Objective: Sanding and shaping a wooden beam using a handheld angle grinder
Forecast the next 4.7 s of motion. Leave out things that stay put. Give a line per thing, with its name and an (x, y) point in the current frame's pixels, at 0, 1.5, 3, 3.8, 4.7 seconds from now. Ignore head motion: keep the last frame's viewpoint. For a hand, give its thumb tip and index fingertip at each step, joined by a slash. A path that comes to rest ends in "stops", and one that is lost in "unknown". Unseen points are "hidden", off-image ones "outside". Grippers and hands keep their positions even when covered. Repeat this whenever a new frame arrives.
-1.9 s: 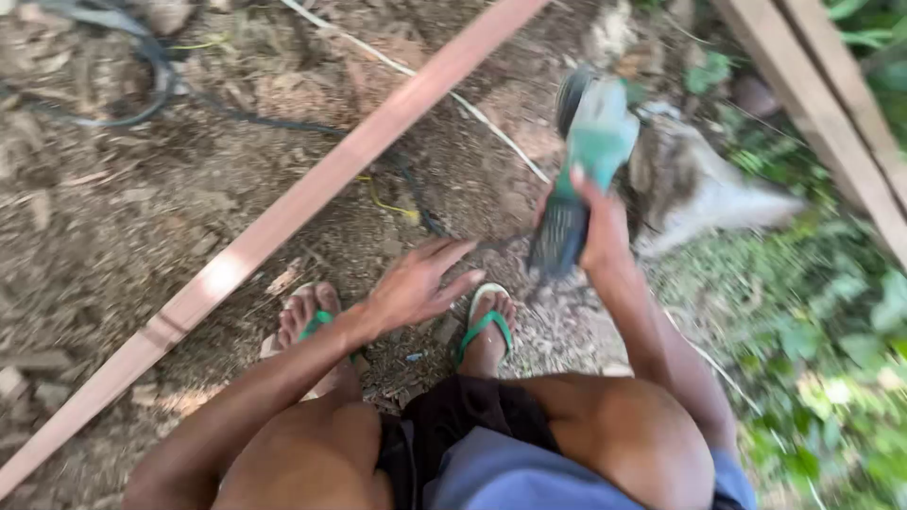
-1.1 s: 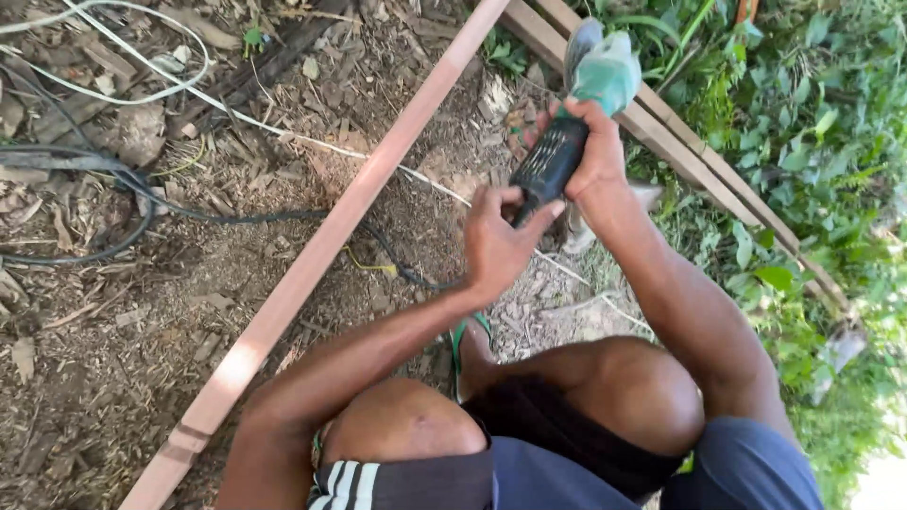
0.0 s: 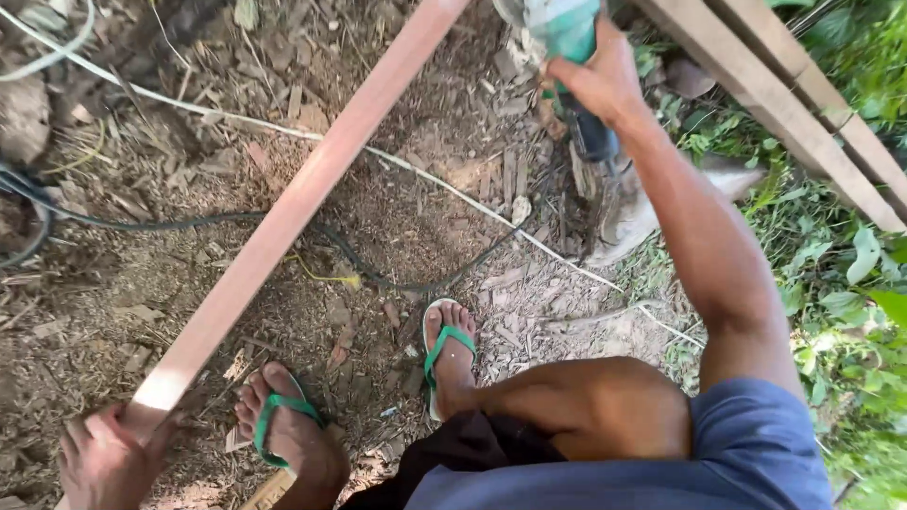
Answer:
green angle grinder: (574, 60) (519, 58) (530, 66) (516, 76) (525, 88)
long reddish carved wooden beam: (300, 201) (280, 236) (285, 231) (283, 235) (280, 241)
left hand: (180, 416)/(110, 407) (191, 408)/(139, 392) stops
right hand: (546, 67)/(568, 27) (489, 73)/(511, 48) (494, 65)/(525, 46) (475, 79)/(503, 53) (488, 89)/(515, 68)

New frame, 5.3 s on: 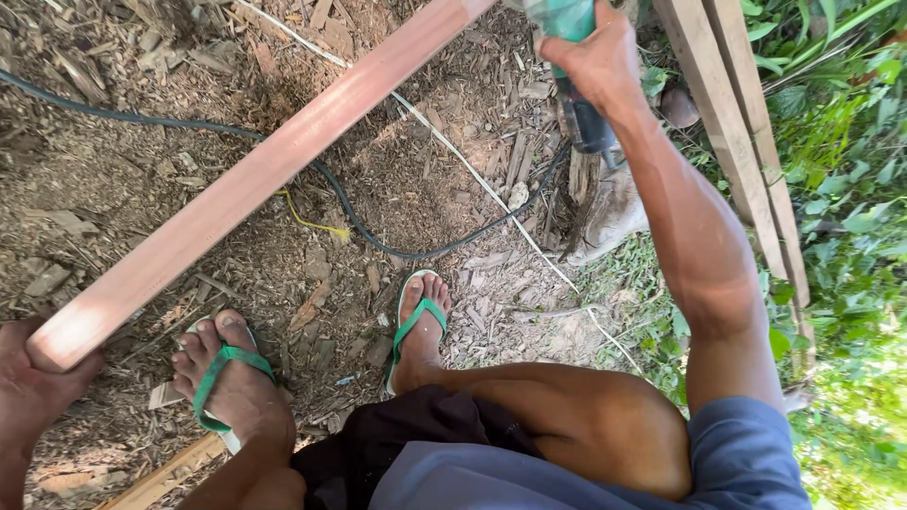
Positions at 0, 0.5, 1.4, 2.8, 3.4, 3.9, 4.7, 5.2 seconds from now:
green angle grinder: (575, 57) (521, 64) (483, 92) (503, 85) (550, 69) (560, 66) (539, 63) (548, 65)
long reddish carved wooden beam: (269, 167) (255, 183) (241, 195) (250, 186) (261, 181) stops
left hand: (103, 347)/(49, 305) (118, 339)/(55, 294) (118, 344)/(59, 297) (128, 331)/(93, 300) (131, 332)/(103, 298) (129, 336)/(105, 302) (126, 333)/(97, 302) (123, 331)/(103, 308)
right hand: (540, 48)/(563, 23) (494, 82)/(517, 50) (459, 119)/(483, 75) (481, 114)/(507, 83) (516, 86)/(545, 48) (522, 60)/(549, 39) (509, 83)/(537, 57) (511, 73)/(536, 45)

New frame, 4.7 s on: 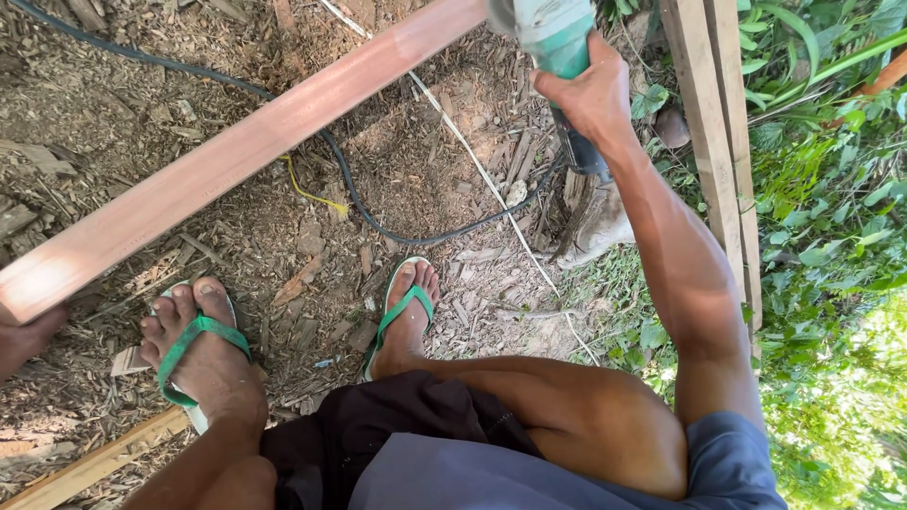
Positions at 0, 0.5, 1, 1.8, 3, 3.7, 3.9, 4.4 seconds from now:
green angle grinder: (563, 60) (571, 63) (521, 72) (470, 94) (514, 85) (475, 97) (537, 62) (630, 52)
long reddish carved wooden beam: (252, 144) (249, 144) (237, 153) (237, 147) (231, 150) (237, 146) (238, 146) (262, 127)
left hand: (86, 293)/(56, 256) (84, 290)/(62, 263) (74, 292)/(18, 244) (82, 294)/(23, 238) (81, 293)/(20, 236) (76, 288)/(16, 243) (75, 286)/(27, 243) (66, 290)/(3, 239)
right hand: (532, 75)/(561, 54) (536, 65)/(562, 41) (490, 91)/(517, 51) (448, 124)/(470, 89) (487, 103)/(515, 71) (459, 131)/(476, 82) (510, 85)/(536, 57) (610, 8)/outside

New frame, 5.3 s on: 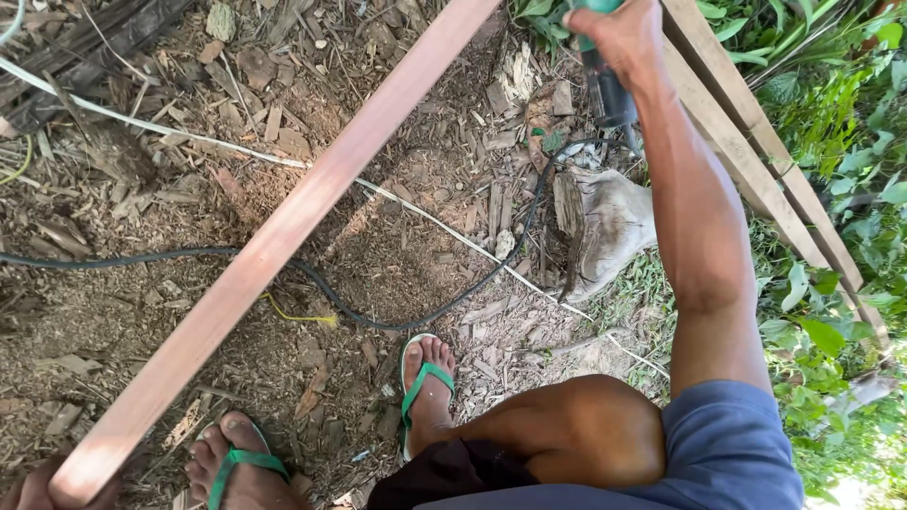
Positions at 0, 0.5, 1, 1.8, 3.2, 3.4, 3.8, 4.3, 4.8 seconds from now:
green angle grinder: (604, 60) (560, 42) (496, 97) (562, 75) (521, 90) (512, 95) (507, 102) (475, 118) (460, 151)
long reddish carved wooden beam: (283, 238) (303, 201) (323, 163) (283, 235) (277, 253) (276, 253) (274, 253) (271, 256) (276, 249)
right hand: (567, 23)/(590, 21) (535, 65)/(555, 27) (481, 143)/(495, 98) (528, 60)/(551, 46) (489, 89)/(516, 74) (483, 107)/(508, 83) (474, 112)/(497, 91) (457, 147)/(473, 116) (441, 185)/(459, 152)

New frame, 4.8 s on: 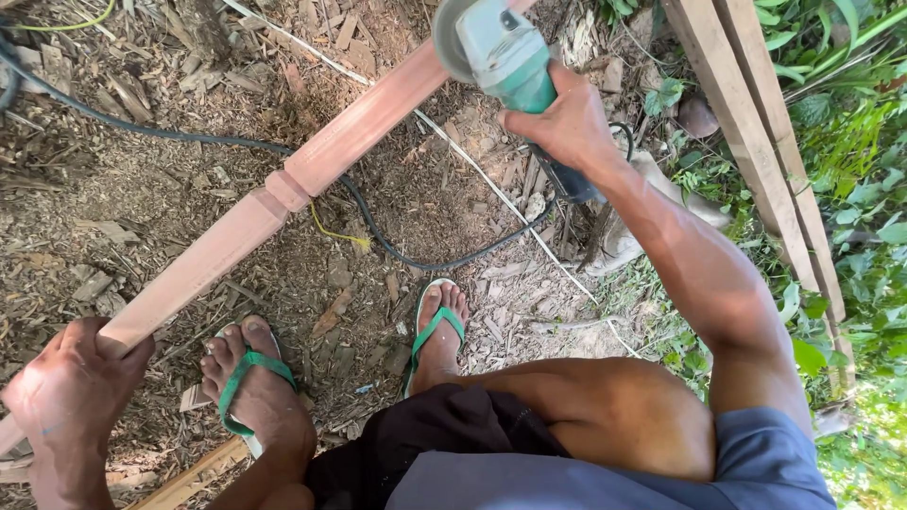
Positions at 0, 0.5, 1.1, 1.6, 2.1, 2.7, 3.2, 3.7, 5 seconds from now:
green angle grinder: (524, 88) (624, 66) (558, 69) (638, 72) (609, 66) (539, 59) (524, 72) (528, 49) (491, 51)
long reddish carved wooden beam: (309, 173) (311, 165) (307, 168) (310, 168) (310, 165) (362, 111) (373, 95) hidden (337, 143)
left hand: (150, 339)/(102, 323) (153, 334)/(105, 324) (149, 336)/(97, 320) (157, 338)/(98, 323) (152, 334)/(108, 355) (160, 316)/(114, 334) (158, 312)/(126, 310) unknown
right hand: (500, 118)/(520, 91) (589, 43)/(605, 25) (532, 96)/(554, 76) (608, 27)/(628, 17) (576, 48)/(591, 26) (516, 85)/(538, 65) (498, 109)/(517, 85) (492, 94)/(531, 73) (475, 101)/(492, 80)

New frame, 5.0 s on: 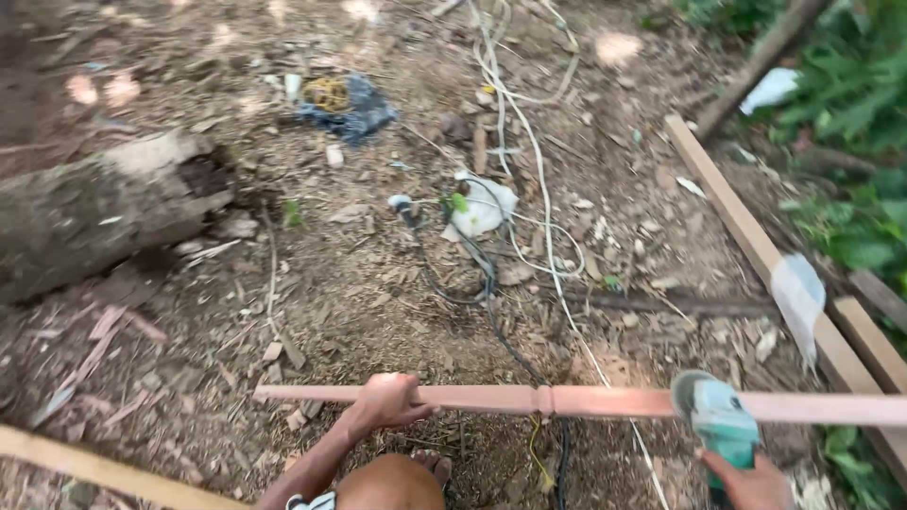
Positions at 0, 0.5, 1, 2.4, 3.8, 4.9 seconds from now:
green angle grinder: (723, 432) hidden hidden (722, 460) (661, 447) (630, 439)
long reddish carved wooden beam: (588, 401) (530, 395) (577, 386) (563, 411) (547, 411) (540, 411)
left hand: (443, 406)/(409, 397) (442, 406)/(415, 392) (439, 404)/(413, 391) (419, 420)/(401, 397) stops

